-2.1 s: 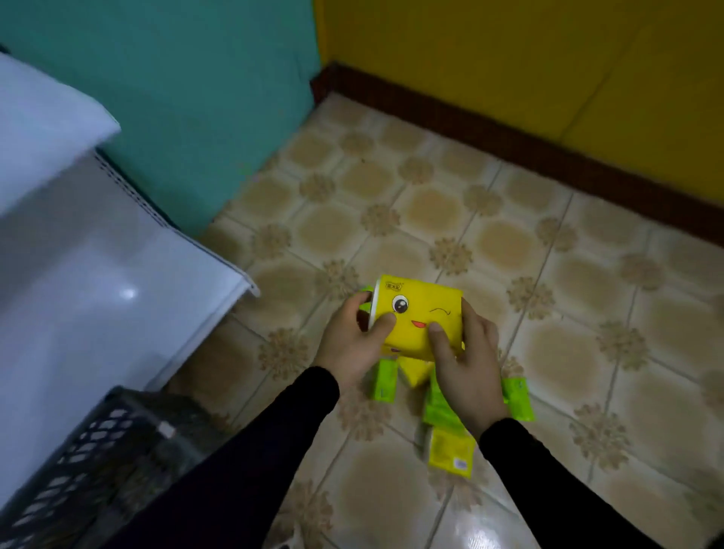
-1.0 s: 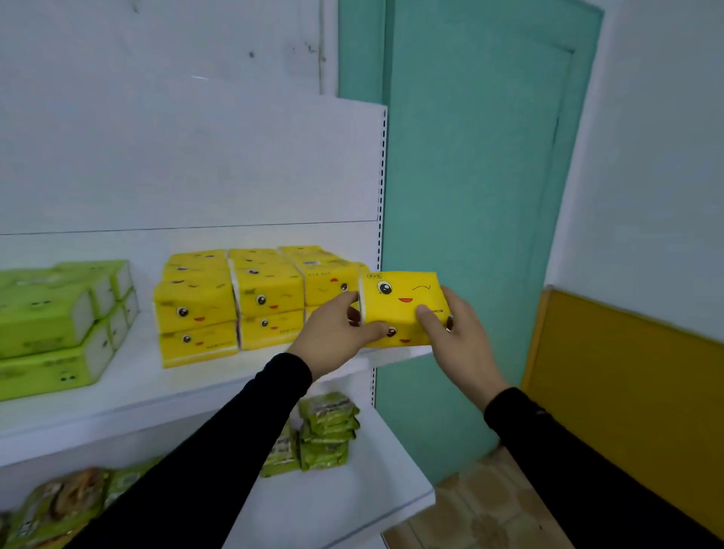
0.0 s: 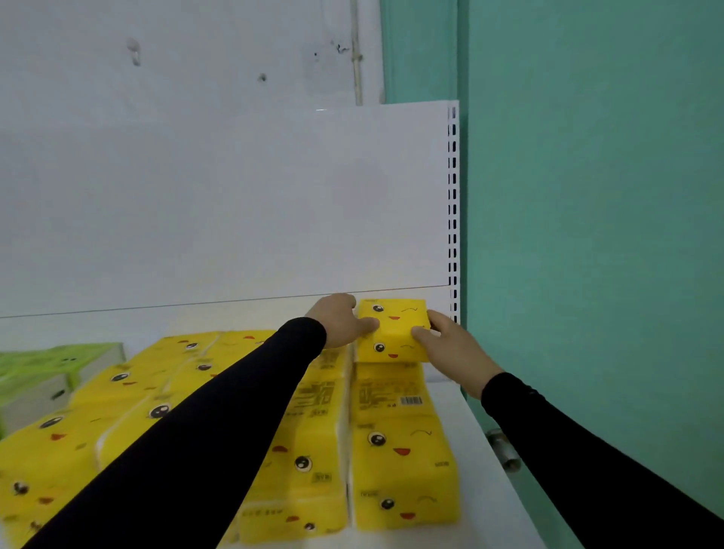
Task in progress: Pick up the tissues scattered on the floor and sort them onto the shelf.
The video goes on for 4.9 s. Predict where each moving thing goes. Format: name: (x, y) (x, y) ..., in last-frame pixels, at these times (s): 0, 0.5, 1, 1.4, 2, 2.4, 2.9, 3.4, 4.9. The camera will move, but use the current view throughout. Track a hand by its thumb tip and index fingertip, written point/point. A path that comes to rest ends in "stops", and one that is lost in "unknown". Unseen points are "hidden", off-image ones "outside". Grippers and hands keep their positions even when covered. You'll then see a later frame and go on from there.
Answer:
left hand: (379, 317)/(355, 306) (353, 315)/(337, 302) (349, 417)/(357, 374) unknown
right hand: (413, 325)/(405, 329) (414, 331)/(422, 315) (440, 479)/(459, 432) unknown

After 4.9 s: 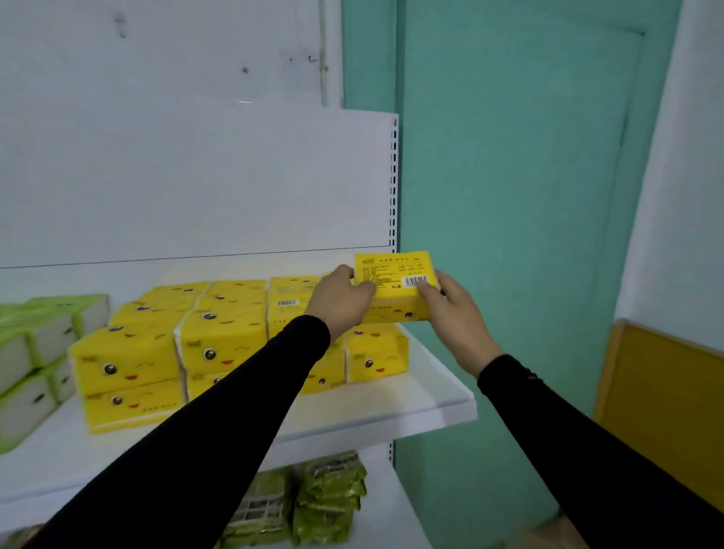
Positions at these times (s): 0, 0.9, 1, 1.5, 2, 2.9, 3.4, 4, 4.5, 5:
yellow tissue pack: (395, 285) (356, 301) (366, 296) stops
left hand: (370, 277)/(359, 273) (344, 280)/(335, 277) (346, 276)/(335, 272) (367, 290)/(361, 277) outside/(471, 523) outside outside outside outside unknown
right hand: (421, 283)/(407, 284) (381, 293)/(373, 290) (387, 289)/(387, 283) (430, 315)/(435, 298) outside unknown

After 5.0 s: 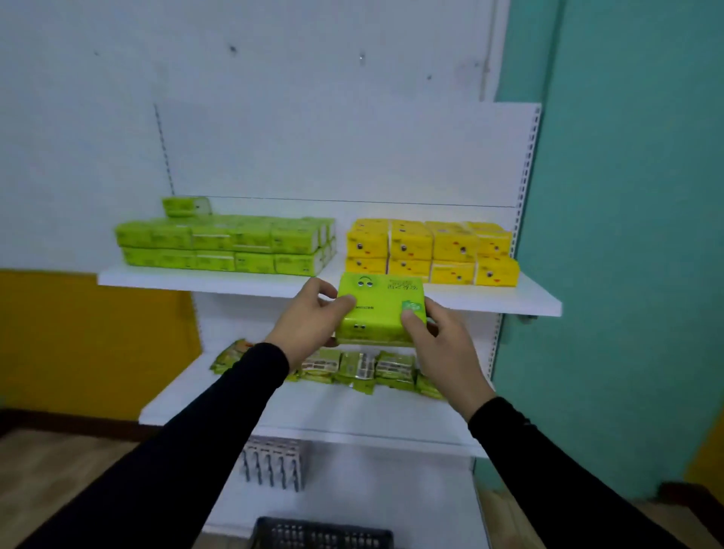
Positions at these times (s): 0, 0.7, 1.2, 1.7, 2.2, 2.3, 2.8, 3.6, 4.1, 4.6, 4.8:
green tissue pack: (381, 308) (162, 257) (129, 221) (137, 202) (159, 208) stops
left hand: (352, 294)/(340, 297) (114, 243)/(111, 244) (90, 213)/(94, 209) (104, 197)/(111, 192) (129, 196)/(134, 197) (130, 196)/(136, 197) (117, 184)/(126, 184) (174, 250)/(202, 248) (322, 542)/(373, 525) outside outside
right hand: (404, 307)/(391, 300) (160, 253)/(186, 242) (128, 218)/(154, 221) (127, 193)/(138, 208) (152, 200)/(158, 207) (155, 199)/(160, 206) (153, 190)/(169, 196) (170, 268)/(212, 267) outside outside outside

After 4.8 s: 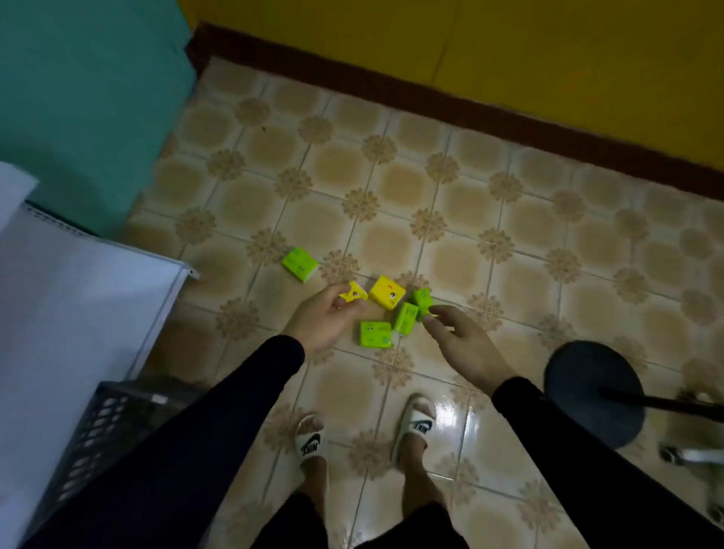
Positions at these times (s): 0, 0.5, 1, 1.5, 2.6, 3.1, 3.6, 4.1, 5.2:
green tissue pack: (376, 334) (375, 335) (376, 318) (345, 157) hidden hidden hidden hidden hidden
left hand: (370, 302)/(359, 291) (368, 326)/(358, 329) (367, 315)/(361, 314) (315, 143)/(299, 148) unknown
right hand: (423, 316)/(423, 309) (380, 333)/(384, 336) (382, 318)/(384, 320) (369, 152)/(372, 139) unknown

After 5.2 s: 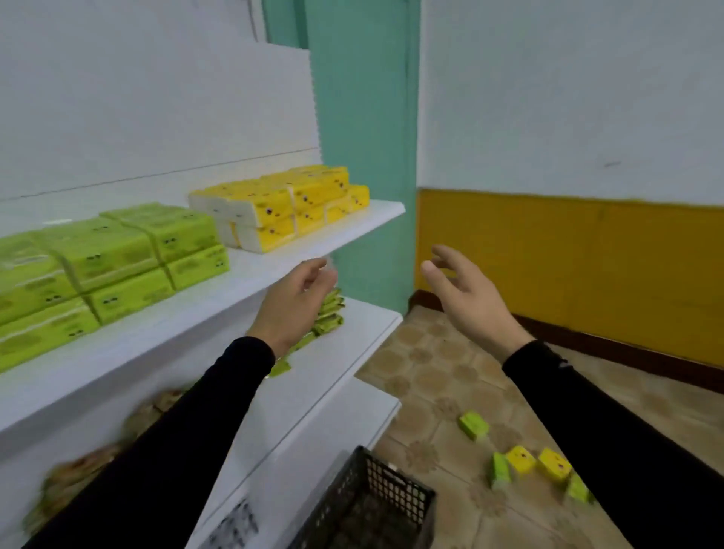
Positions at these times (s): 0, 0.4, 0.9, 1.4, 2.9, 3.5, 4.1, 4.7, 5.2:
green tissue pack: (578, 489) (578, 489) (578, 489) (578, 489) (555, 305) (556, 257) (386, 451) (9, 290) outside
left hand: (332, 265)/(328, 253) (581, 293)/(569, 284) (594, 300)/(589, 299) (591, 392)/(585, 396) (543, 314)/(538, 305) (551, 269)/(536, 255) (372, 536)/(298, 496) outside outside
right hand: (428, 257)/(436, 236) (679, 302)/(672, 293) (664, 307)/(662, 307) (629, 388)/(628, 394) (562, 305)/(558, 296) (564, 251)/(549, 236) (415, 407)/(354, 357) (50, 277)/(46, 266) outside

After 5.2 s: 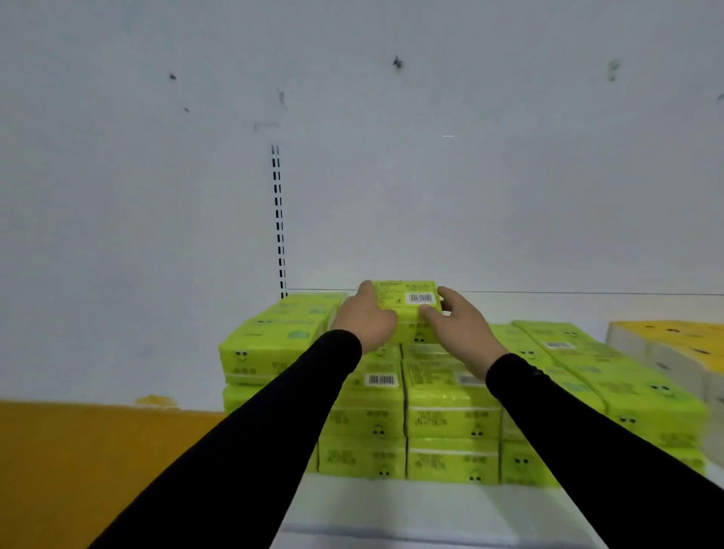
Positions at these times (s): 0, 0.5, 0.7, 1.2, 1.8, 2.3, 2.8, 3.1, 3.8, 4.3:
green tissue pack: (405, 309) (376, 304) (373, 306) (367, 303) hidden hidden hidden hidden hidden hidden
left hand: (386, 313)/(370, 283) (376, 272)/(362, 285) (367, 266)/(355, 279) (364, 252)/(355, 268) outside unknown
right hand: (421, 303)/(421, 291) (393, 288)/(385, 293) (390, 289)/(386, 294) (410, 277)/(412, 270) outside unknown

